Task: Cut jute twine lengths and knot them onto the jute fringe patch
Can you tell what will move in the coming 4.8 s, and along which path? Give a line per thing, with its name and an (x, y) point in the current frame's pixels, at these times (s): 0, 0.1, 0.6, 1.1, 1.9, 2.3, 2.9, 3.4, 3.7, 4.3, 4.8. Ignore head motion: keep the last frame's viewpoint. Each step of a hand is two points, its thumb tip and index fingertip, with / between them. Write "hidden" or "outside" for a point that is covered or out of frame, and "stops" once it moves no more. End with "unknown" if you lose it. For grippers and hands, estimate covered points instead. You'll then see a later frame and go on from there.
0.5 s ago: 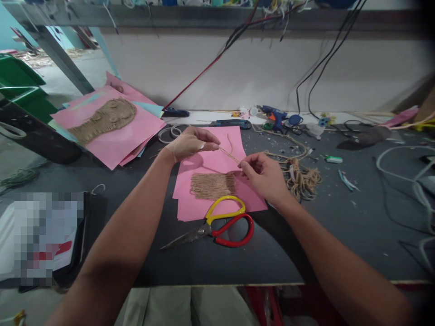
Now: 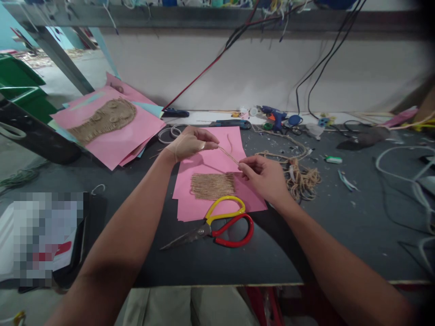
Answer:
short length of jute twine: (228, 155) (228, 155) (226, 156) (225, 158) (226, 154) (225, 157) (223, 158) (231, 161) (234, 163) (222, 153) (218, 151)
left hand: (219, 148)/(218, 146) (218, 147)/(217, 145) (216, 149)/(216, 147) (212, 153)/(213, 151) (217, 146)/(214, 141) (212, 153)/(213, 149) (210, 154)/(211, 152) (233, 158)/(236, 156) (236, 164)/(234, 166) (220, 154)/(220, 154) (216, 154)/(216, 155)
right hand: (239, 165)/(240, 165) (239, 165)/(240, 167) (239, 168)/(240, 168) (240, 167)/(239, 161) (241, 167)/(239, 166) (241, 166)/(241, 164) (240, 167)/(242, 161) (240, 166)/(242, 159) (241, 166)/(243, 158) (234, 230)/(226, 214) (245, 233)/(230, 225)

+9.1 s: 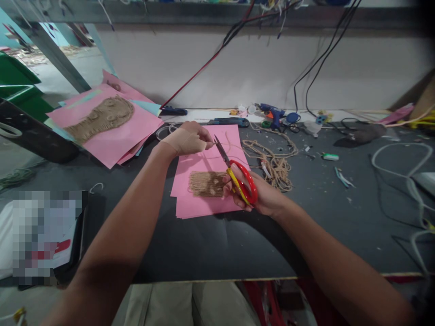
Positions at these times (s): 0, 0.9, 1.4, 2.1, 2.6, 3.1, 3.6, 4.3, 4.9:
scissors with red and yellow handles: (232, 169) (231, 169) (231, 169) (235, 167) (233, 167) (218, 204) (214, 208) stops
short length of jute twine: (211, 143) (210, 143) (210, 143) (210, 142) (199, 142) (192, 141) (193, 140) (192, 135) (194, 133)
left hand: (211, 147)/(210, 148) (211, 147)/(211, 148) (210, 147)/(211, 148) (210, 146)/(211, 146) (200, 143)/(201, 141) (196, 139)/(197, 137) (197, 140)/(197, 140) (196, 137)/(199, 134) (200, 132)/(203, 130)
right hand: (228, 167)/(221, 180) (227, 169)/(225, 183) (225, 168)/(224, 183) (225, 170)/(229, 181) (225, 179)/(230, 182) (230, 208)/(222, 202) (230, 212)/(214, 205) (233, 168)/(226, 168) (250, 136)/(252, 138)

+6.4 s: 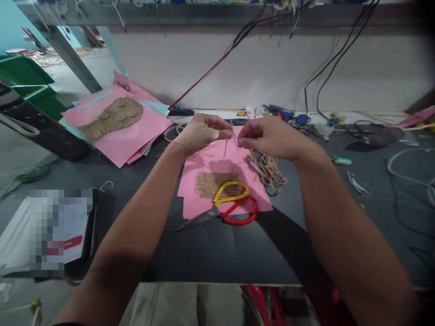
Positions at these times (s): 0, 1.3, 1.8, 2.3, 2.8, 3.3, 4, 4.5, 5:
tangled bundle of jute twine: (269, 171) (297, 166) (298, 160) (297, 165) (316, 160) stops
short length of jute twine: (226, 145) (194, 107) (165, 93) (187, 104) (220, 148) (222, 148) (222, 146) (221, 144) (219, 147)
left hand: (232, 136)/(231, 132) (193, 85)/(194, 94) (165, 63)/(160, 87) (189, 89)/(184, 100) (229, 140)/(228, 137) (231, 139)/(228, 134) (226, 136)/(223, 131) (225, 132)/(224, 129) (227, 139)/(225, 136)
right hand: (238, 144)/(239, 144) (289, 152)/(289, 154) (301, 149)/(298, 152) (302, 152)/(306, 145) (250, 136)/(249, 133) (229, 141)/(228, 133) (228, 141)/(232, 140) (229, 144)/(232, 144) (227, 150)/(227, 151)

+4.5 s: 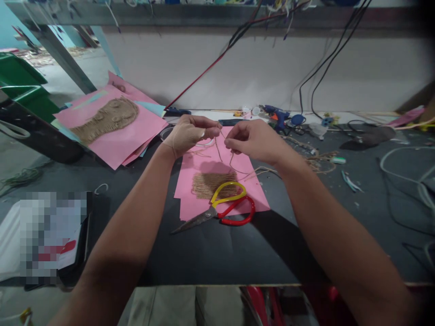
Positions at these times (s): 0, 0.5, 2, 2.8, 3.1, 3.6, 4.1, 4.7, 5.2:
short length of jute twine: (217, 145) (216, 148) (213, 148) (214, 139) (218, 132) (217, 132) (217, 140) (210, 153) (211, 154)
left hand: (221, 133)/(220, 130) (223, 140)/(221, 137) (223, 141)/(221, 142) (228, 131)/(224, 135) (221, 128)/(218, 131) (214, 124)/(212, 130) (208, 133)/(207, 138) (217, 148)/(221, 145) (221, 155)/(216, 159)
right hand: (225, 145)/(228, 145) (223, 150)/(223, 152) (223, 135)/(220, 134) (217, 144)/(229, 138) (217, 136)/(229, 133) (220, 139)/(225, 137) (226, 145)/(230, 143) (225, 151)/(224, 150) (223, 155)/(223, 153)

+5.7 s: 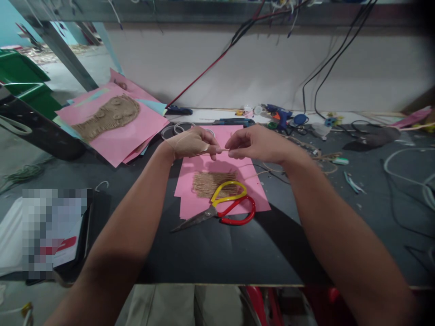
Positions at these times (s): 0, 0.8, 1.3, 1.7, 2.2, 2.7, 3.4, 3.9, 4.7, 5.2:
scissors with red and yellow handles: (217, 210) (217, 210) (217, 210) (217, 210) (216, 212) (217, 197) (248, 172) (242, 175) (239, 173) (239, 171)
short length of jute twine: (211, 151) (205, 153) (206, 158) (202, 158) (202, 157) (198, 155) (197, 148) (199, 146) (202, 151) (201, 151)
left hand: (220, 152)/(216, 158) (221, 155)/(217, 158) (222, 155)/(219, 159) (219, 156)/(214, 160) (215, 155)/(214, 160) (212, 152)/(210, 156) (208, 146)/(206, 150) (205, 145)/(205, 147) (213, 148)/(213, 150) (215, 148)/(213, 150)
right hand: (229, 158)/(227, 152) (226, 153)/(224, 151) (228, 151)/(225, 143) (233, 202)/(232, 206) (221, 199)/(221, 206) (240, 195)/(236, 190) (252, 170)/(237, 185) (243, 170)/(236, 190) (235, 177)/(234, 187) (236, 173)/(235, 186)

